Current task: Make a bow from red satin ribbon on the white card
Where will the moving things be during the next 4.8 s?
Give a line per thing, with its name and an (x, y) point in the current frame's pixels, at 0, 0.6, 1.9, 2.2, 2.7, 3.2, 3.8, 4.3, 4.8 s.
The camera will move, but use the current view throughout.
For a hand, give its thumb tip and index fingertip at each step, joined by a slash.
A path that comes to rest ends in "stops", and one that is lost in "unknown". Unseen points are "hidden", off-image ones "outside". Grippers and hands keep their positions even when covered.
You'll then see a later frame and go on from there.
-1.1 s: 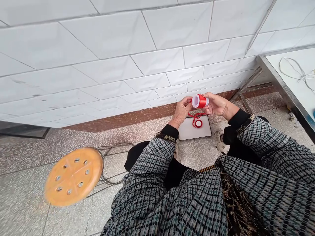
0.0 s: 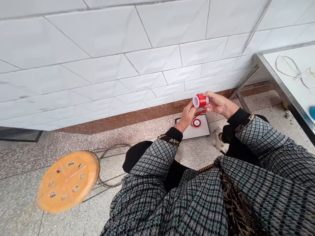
large white spool of red satin ribbon: (200, 100) (196, 100) (199, 94) (201, 92) (202, 94) (194, 97) (195, 98) (203, 98) (201, 100)
left hand: (197, 106)/(198, 107) (195, 100)/(192, 108) (197, 100)/(196, 105) (202, 103)/(201, 106) (201, 106)/(200, 107) (190, 93)/(195, 102) (194, 97)/(197, 99) (201, 104)/(203, 105) (199, 99)/(196, 98)
right hand: (200, 96)/(200, 96) (198, 99)/(196, 98) (198, 89)/(201, 92) (199, 91)/(203, 90) (201, 99)/(202, 89) (199, 101)/(193, 99) (196, 97)/(196, 95) (200, 97)/(201, 95) (198, 102)/(199, 98)

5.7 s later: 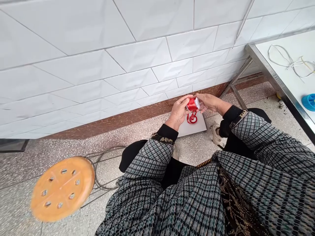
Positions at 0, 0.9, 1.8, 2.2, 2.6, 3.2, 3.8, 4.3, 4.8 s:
large white spool of red satin ribbon: (193, 104) (195, 104) (194, 104) (189, 98) (190, 98) (191, 96) (191, 99) (186, 98) (187, 96)
left hand: (191, 97)/(192, 97) (197, 104)/(195, 97) (192, 99)/(192, 96) (188, 95)/(186, 90) (190, 98)/(188, 92) (193, 104)/(187, 90) (184, 94)/(187, 102) (188, 97)/(186, 103) (188, 97)/(186, 104)
right hand: (193, 97)/(191, 99) (197, 98)/(195, 101) (194, 104)/(193, 104) (189, 104)/(190, 107) (188, 105)/(190, 106) (188, 91)/(191, 102) (186, 101)/(191, 104) (187, 104)/(190, 109) (188, 104)/(189, 107)

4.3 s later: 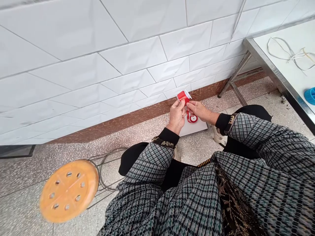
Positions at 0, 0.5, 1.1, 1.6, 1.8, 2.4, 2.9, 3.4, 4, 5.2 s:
large white spool of red satin ribbon: (184, 97) (185, 95) (184, 96) (187, 97) (187, 96) (189, 96) (192, 93) (188, 95) (187, 96) (190, 97)
left hand: (186, 97)/(184, 102) (185, 97)/(184, 103) (185, 99)/(185, 98) (188, 102)/(189, 99) (189, 102)/(190, 98) (191, 102)/(191, 99) (190, 102)/(187, 99) (189, 102)/(188, 106) (182, 96)/(186, 104) (193, 104)/(191, 107)
right hand: (186, 103)/(189, 108) (186, 104)/(187, 107) (186, 106)/(186, 107) (186, 95)/(186, 93) (187, 95)/(186, 94) (186, 93)/(187, 94) (189, 88)/(190, 90) (187, 100)/(186, 90) (186, 100)/(184, 93) (189, 99)/(188, 93)

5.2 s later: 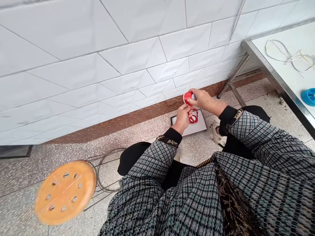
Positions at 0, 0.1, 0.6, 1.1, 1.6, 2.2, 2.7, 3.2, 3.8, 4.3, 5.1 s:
large white spool of red satin ribbon: (190, 98) (187, 98) (187, 98) (188, 103) (190, 104) (192, 104) (195, 106) (197, 108) (194, 104) (191, 97) (194, 104)
left hand: (192, 105)/(190, 107) (190, 105)/(189, 108) (182, 95)/(189, 105) (184, 97)/(188, 104) (183, 96)/(190, 106) (198, 108)/(195, 106) (198, 111)/(194, 111) (194, 106)/(192, 110) (190, 99)/(191, 105) (194, 102)/(192, 106) (198, 110)/(193, 110)
right hand: (188, 100)/(188, 94) (188, 101)/(187, 93) (188, 102)/(188, 94) (190, 107)/(184, 96) (191, 108)/(188, 103) (194, 107)/(188, 104) (197, 110)/(190, 105) (199, 111)/(193, 109) (194, 110)/(184, 96) (192, 101)/(188, 97) (195, 110)/(192, 103)

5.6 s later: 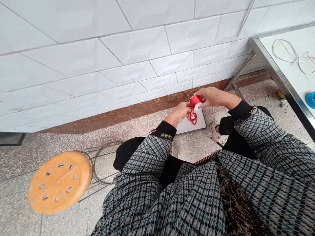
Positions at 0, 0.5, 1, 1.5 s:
large white spool of red satin ribbon: (196, 102) (198, 104) (193, 99) (196, 92)
left hand: (194, 112)/(196, 107) (196, 97)/(195, 106) (186, 91)/(193, 96) (196, 98)/(195, 101)
right hand: (199, 107)/(195, 101) (201, 108)/(195, 102) (192, 104)/(188, 96) (197, 97)/(192, 93)

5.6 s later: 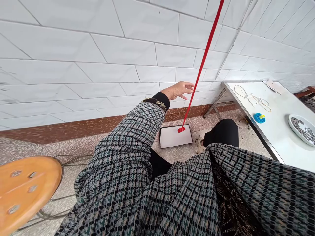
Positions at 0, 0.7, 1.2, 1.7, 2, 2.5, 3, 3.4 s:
large white spool of red satin ribbon: hidden hidden hidden hidden outside outside (223, 28) (195, 93)
small roll of red satin ribbon: hidden hidden (179, 134) (174, 137) (172, 133) (175, 136) stops
left hand: (193, 94)/(196, 87) (189, 86)/(193, 82) (188, 100)/(189, 102) (183, 106)/(183, 107) (187, 79)/(189, 79) outside (216, 49)/(211, 52) (194, 100)/(191, 102)

